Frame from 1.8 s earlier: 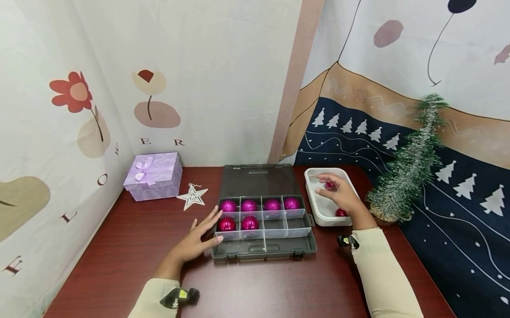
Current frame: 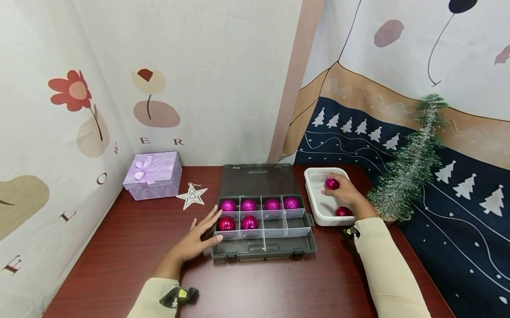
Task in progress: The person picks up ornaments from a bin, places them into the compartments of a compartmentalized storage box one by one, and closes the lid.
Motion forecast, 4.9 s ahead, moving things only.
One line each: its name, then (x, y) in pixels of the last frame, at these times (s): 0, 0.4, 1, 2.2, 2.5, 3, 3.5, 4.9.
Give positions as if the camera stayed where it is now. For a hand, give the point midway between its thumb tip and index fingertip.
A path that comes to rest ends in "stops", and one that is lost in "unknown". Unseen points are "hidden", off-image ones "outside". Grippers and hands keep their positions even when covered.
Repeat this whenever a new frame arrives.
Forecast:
shiny magenta ball ornament: (331, 184) (332, 185) (329, 188) (329, 187) (327, 186) (323, 185) (312, 186) (281, 208)
right hand: (318, 184) (317, 185) (316, 189) (321, 185) (319, 184) (316, 183) (305, 186) (275, 208)

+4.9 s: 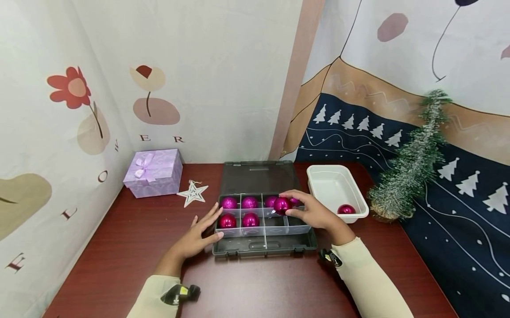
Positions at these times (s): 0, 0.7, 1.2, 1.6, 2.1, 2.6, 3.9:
shiny magenta ball ornament: (282, 206) (277, 214) (276, 219) stops
right hand: (275, 205) (271, 214) (270, 216) (275, 211) (296, 199) (318, 195) (326, 201)

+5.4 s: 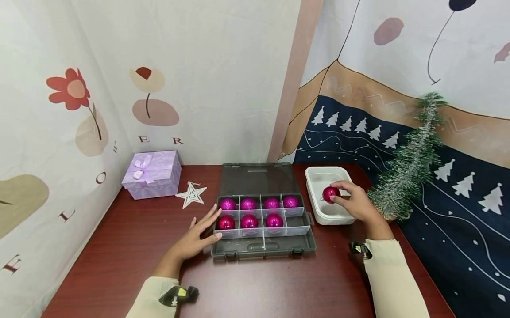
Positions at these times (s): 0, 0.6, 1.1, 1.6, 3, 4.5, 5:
shiny magenta ball ornament: (331, 194) (325, 191) (310, 200) (302, 205) (298, 214) (295, 220) (296, 221)
right hand: (325, 193) (320, 190) (304, 198) (295, 206) (291, 214) (290, 217) (286, 208)

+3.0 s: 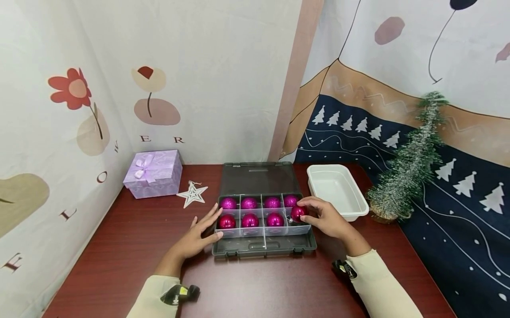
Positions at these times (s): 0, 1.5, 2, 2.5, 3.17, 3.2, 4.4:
left hand: (215, 222) (215, 221) (208, 211) (208, 200) (211, 195) stops
right hand: (291, 213) (291, 217) (287, 207) (287, 198) stops

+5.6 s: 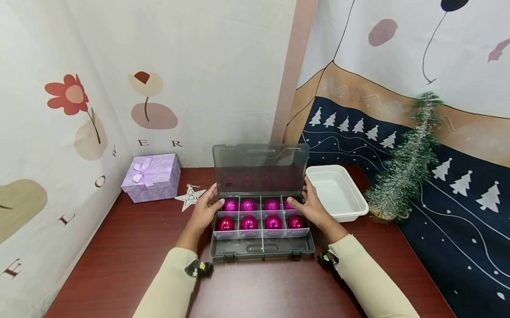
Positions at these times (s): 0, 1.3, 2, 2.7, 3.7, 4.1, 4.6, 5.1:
translucent gray storage box lid: (261, 169) (261, 177) (261, 183) (262, 191) (263, 202) (263, 206) (263, 209) (262, 212)
left hand: (213, 192) (211, 187) (208, 191) (207, 204) (208, 224) (207, 226) (206, 225) (209, 233)
right hand: (291, 186) (301, 177) (302, 185) (303, 202) (308, 217) (308, 219) (309, 220) (309, 229)

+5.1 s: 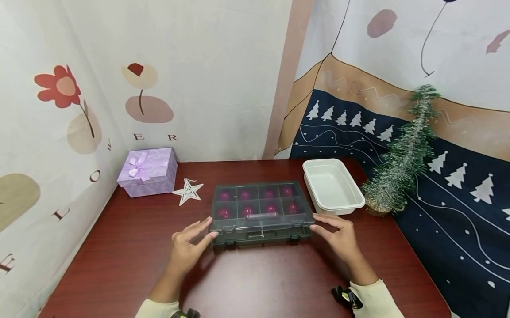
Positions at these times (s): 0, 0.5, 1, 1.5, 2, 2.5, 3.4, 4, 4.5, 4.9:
left hand: (207, 228) (209, 235) (210, 231) (214, 231) (221, 230) (266, 235) (280, 241) stops
right hand: (306, 223) (305, 228) (305, 225) (301, 227) (298, 228) (298, 228) (299, 230) (294, 227) (291, 231) (291, 231)

